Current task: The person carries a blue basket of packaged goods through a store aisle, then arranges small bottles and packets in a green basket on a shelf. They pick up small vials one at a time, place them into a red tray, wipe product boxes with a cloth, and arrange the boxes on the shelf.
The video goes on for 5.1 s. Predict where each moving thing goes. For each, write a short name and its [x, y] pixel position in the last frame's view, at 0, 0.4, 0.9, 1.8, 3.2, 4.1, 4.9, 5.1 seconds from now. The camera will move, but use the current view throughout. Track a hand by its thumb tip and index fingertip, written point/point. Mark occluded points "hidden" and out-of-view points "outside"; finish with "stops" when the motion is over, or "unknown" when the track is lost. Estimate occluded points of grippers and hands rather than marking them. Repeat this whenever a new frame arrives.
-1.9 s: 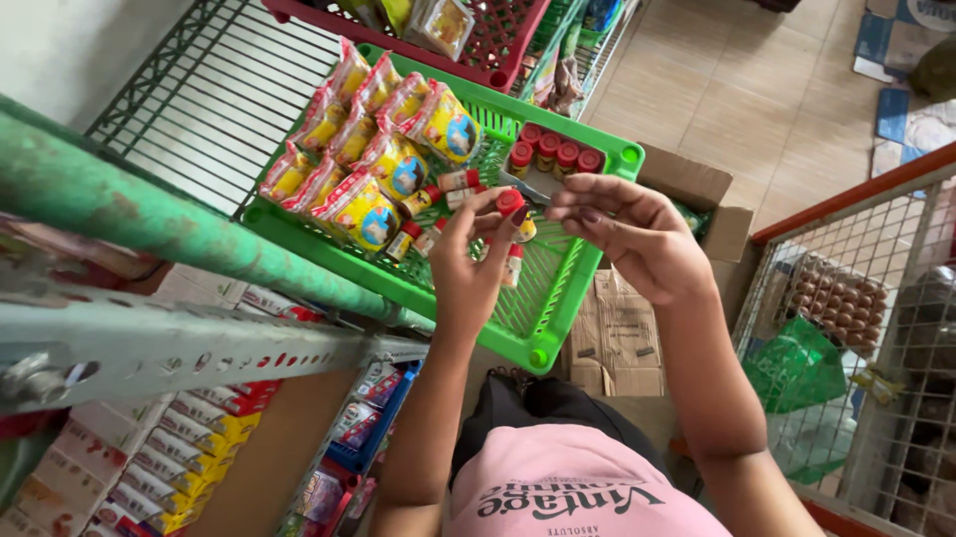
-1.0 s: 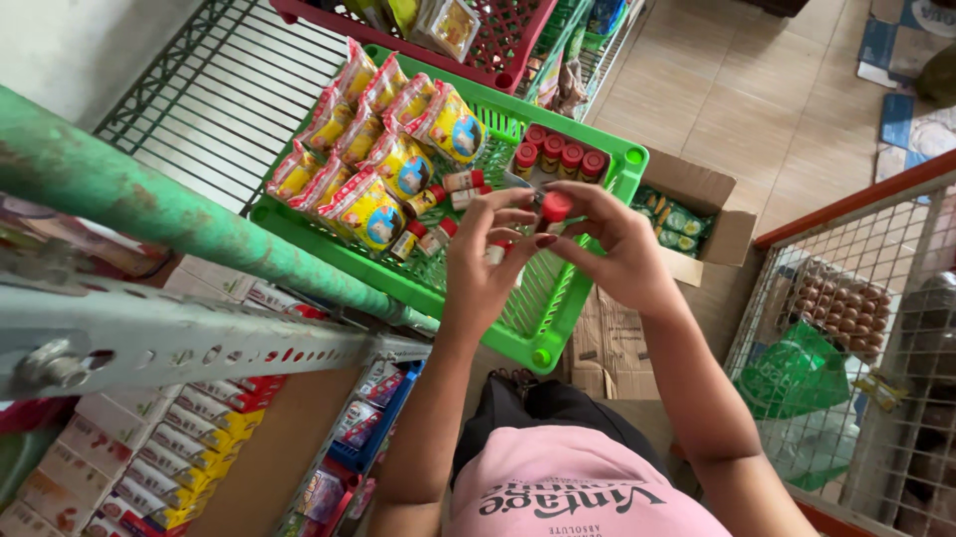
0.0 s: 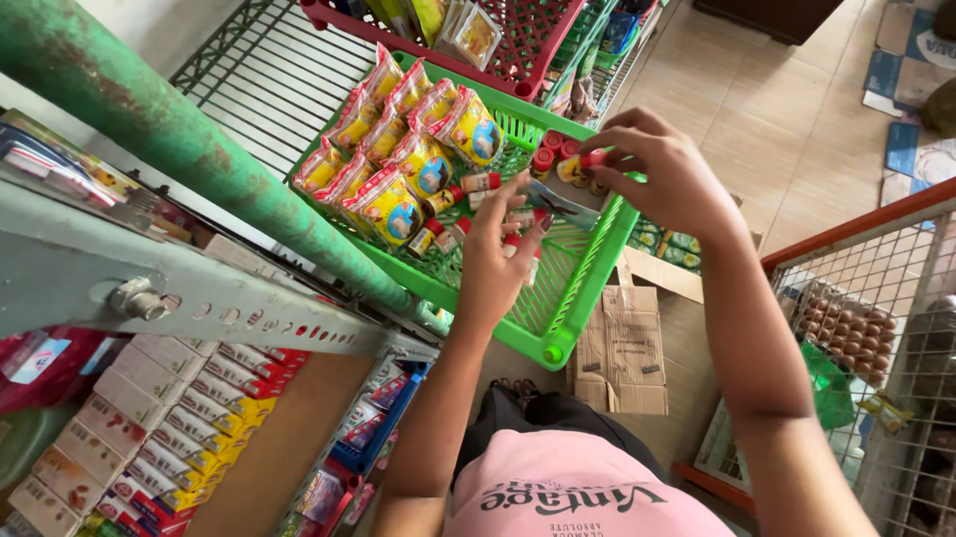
red-capped vial with yellow label: [580, 164] [566, 167] stops
red-capped vial with yellow label: [442, 200] [442, 200] [442, 200] hidden hidden hidden [616, 249] [604, 253]
red-capped vial with yellow label: [424, 237] [424, 237] [424, 237] hidden hidden [484, 244] [566, 267] [559, 272]
left hand: [547, 220]/[527, 173] [537, 220]/[528, 175] [482, 211]/[487, 184] [437, 273]/[442, 227] [438, 265]/[445, 236] [490, 257]/[478, 204] [583, 269]/[582, 236] [575, 266]/[575, 231]
right hand: [595, 170]/[583, 147] [565, 181]/[556, 143] [564, 211]/[561, 170] [436, 251]/[416, 212] [440, 260]/[426, 231] [496, 267]/[487, 243] [644, 262]/[635, 238] [619, 272]/[619, 238]

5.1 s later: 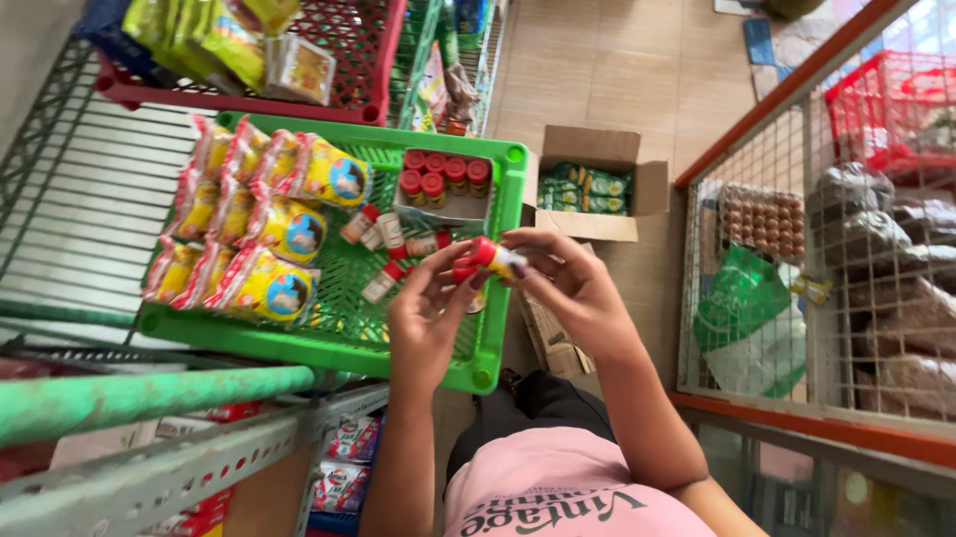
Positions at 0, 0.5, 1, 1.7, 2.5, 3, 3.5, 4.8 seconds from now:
red-capped vial with yellow label: [499, 258] [538, 246] [546, 246] [527, 241] [453, 182] [450, 183] [447, 194] [447, 194]
red-capped vial with yellow label: [471, 283] [474, 282] [456, 271] [457, 267] [455, 261] [457, 264] [446, 260] [462, 251]
left hand: [477, 280]/[466, 244] [479, 285]/[468, 251] [471, 281]/[457, 251] [471, 275]/[459, 247] [470, 268]/[459, 244] [470, 270]/[458, 246] [457, 269]/[450, 240] [466, 276]/[441, 239]
right hand: [520, 271]/[509, 237] [538, 273]/[540, 218] [547, 265]/[550, 219] [550, 256]/[545, 223] [455, 195]/[441, 168] [446, 195]/[438, 162] [463, 236]/[457, 207] [488, 247]/[471, 218]

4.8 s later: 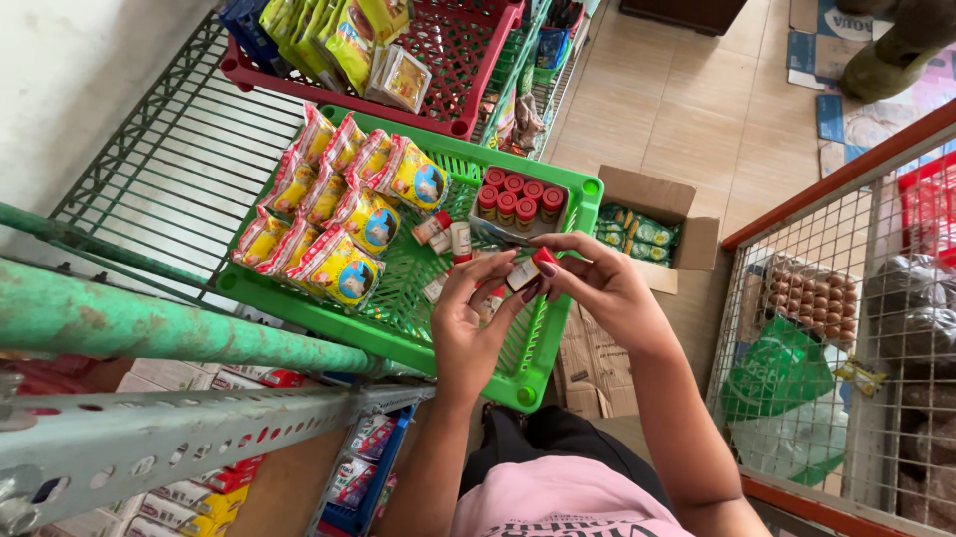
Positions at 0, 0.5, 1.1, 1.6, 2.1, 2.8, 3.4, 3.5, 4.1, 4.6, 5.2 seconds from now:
red-capped vial with yellow label: [529, 268] [538, 271] [554, 206] [550, 219] [543, 217] [543, 217] [543, 217] hidden hidden hidden hidden
red-capped vial with white label: hidden hidden hidden hidden [468, 295] [478, 307] [487, 287] [495, 266] [494, 199] [487, 208] [478, 214]
red-capped vial with white label: [438, 285] [438, 285] [438, 285] hidden hidden [444, 276] [435, 239] [436, 243] [443, 250] [448, 251] [458, 257]
left hand: [525, 293]/[509, 254] [510, 280]/[517, 259] [495, 277]/[498, 251] [482, 274]/[483, 252] [442, 270]/[446, 239] [445, 288]/[436, 262] [444, 258]/[425, 230] [446, 260]/[428, 232] [449, 263]/[439, 234] [452, 264]/[443, 236] [453, 263]/[446, 229]
right hand: [551, 270]/[538, 240] [561, 264]/[545, 242] [553, 208]/[552, 188] [547, 228]/[546, 202] [505, 270]/[486, 247] [482, 323]/[473, 279] [509, 298]/[485, 270] [520, 275]/[503, 251] [497, 205]/[487, 178] [482, 218]/[469, 194] [502, 250]/[475, 221]

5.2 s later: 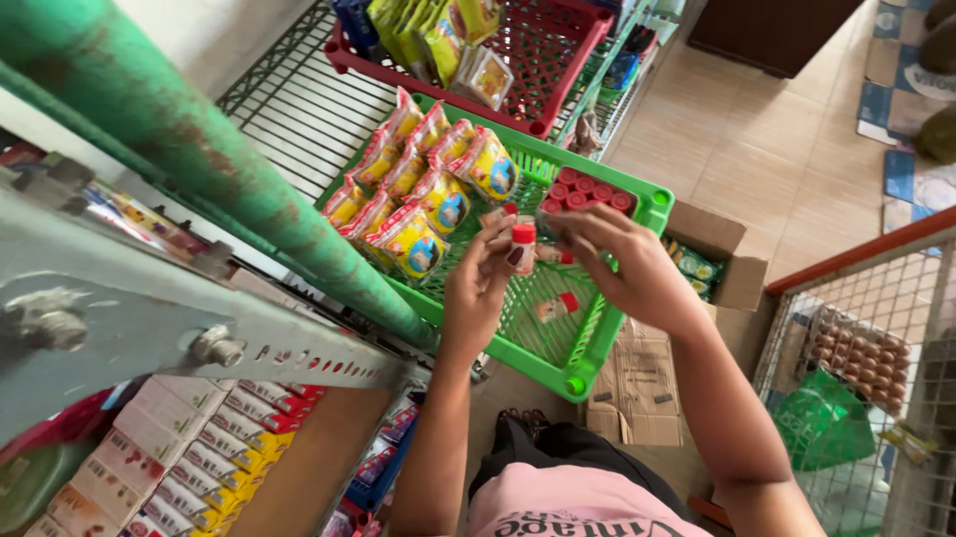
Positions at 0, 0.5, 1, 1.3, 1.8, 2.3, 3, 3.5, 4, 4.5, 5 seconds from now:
red-capped vial with white label: [521, 248] [545, 254] [594, 205] [577, 219] [568, 217] stops
red-capped vial with white label: [554, 255] [554, 255] [554, 255] [554, 255] [554, 255] [554, 255] [554, 255] [547, 263] [539, 269] [601, 264] [609, 222]
red-capped vial with white label: [525, 233] [525, 233] [525, 233] [525, 233] [525, 233] [525, 233] [518, 242] [494, 280] [511, 246] [542, 237] [537, 240]
left hand: [515, 253]/[513, 221] [530, 267]/[526, 224] [524, 255]/[528, 230] [521, 256]/[525, 230] [511, 254]/[512, 225] [480, 254]/[497, 224] [523, 245]/[519, 221] [491, 278]/[484, 262] [503, 258]/[504, 236] [535, 241]/[537, 232] [527, 246]/[532, 237]
right hand: [571, 244]/[550, 212] [554, 258]/[541, 221] [606, 217]/[600, 184] [577, 228]/[571, 202] [579, 227]/[567, 215] [589, 251]/[577, 230] [608, 276]/[605, 247] [543, 282]/[536, 245] [546, 281]/[546, 253] [618, 264]/[608, 236] [614, 230]/[612, 203]

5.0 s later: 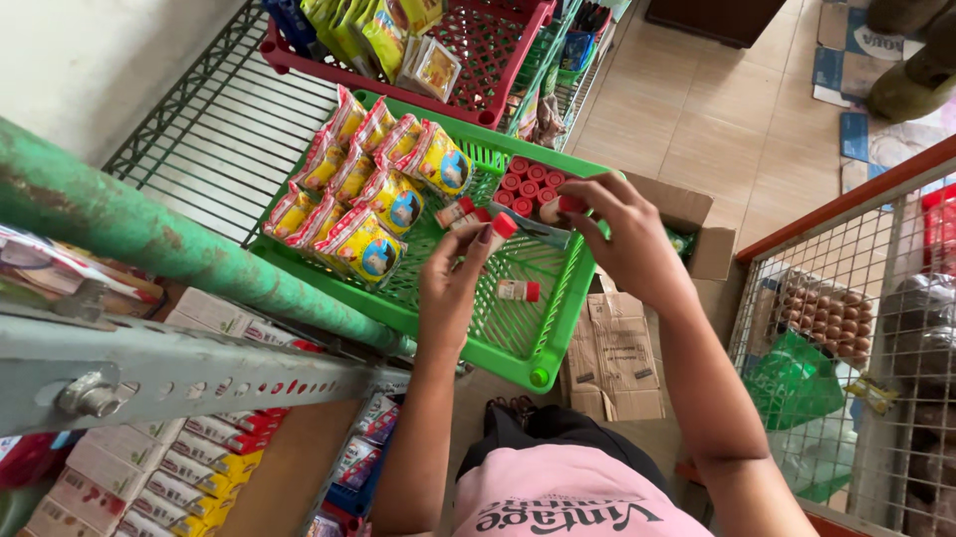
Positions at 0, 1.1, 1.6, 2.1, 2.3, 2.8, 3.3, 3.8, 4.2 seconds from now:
red-capped vial with white label: [562, 209] [540, 213] [540, 213] [540, 213] [540, 213] [540, 213] [540, 213] hidden hidden
red-capped vial with white label: [494, 233] [505, 245] [526, 243] [566, 208] [572, 204] [573, 215] [561, 219] hidden hidden
left hand: [484, 239]/[489, 229] [485, 241]/[509, 253] [519, 258]/[522, 236] [507, 253]/[512, 226] [504, 248]/[511, 223] [505, 248]/[514, 228] [497, 248]/[507, 227] [449, 234]/[450, 215] [426, 280]/[424, 260]
right hand: [568, 217]/[563, 190] [549, 250]/[540, 211] [545, 226]/[544, 220] [583, 212]/[581, 185] [585, 204]/[586, 177] [571, 224]/[577, 203] [561, 245]/[557, 223] [543, 234]/[546, 219] [562, 218]/[564, 207]

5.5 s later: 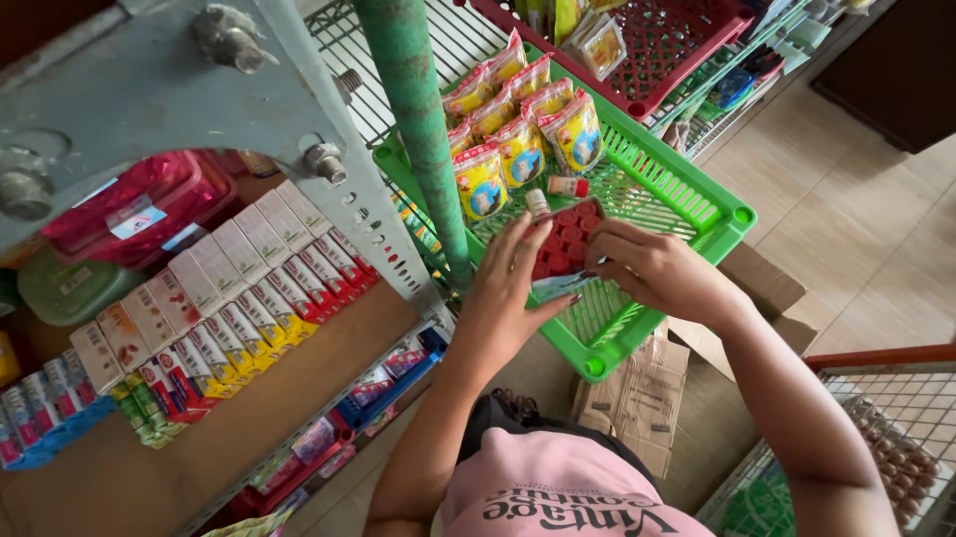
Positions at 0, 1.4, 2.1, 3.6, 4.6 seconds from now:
red-capped vial with white label: [622, 265] [622, 265] hidden [617, 185] [568, 160]
small cardboard display box of vials: [565, 246] [543, 223] [520, 215] stops
left hand: [565, 296]/[544, 225] [564, 289]/[534, 215] [553, 294]/[529, 222] [570, 225]/[551, 174] [562, 231]/[532, 169]
right hand: [602, 277]/[595, 263] [577, 216]/[552, 170] [537, 257]/[526, 161] [630, 182]/[605, 166] [546, 176]/[533, 147]

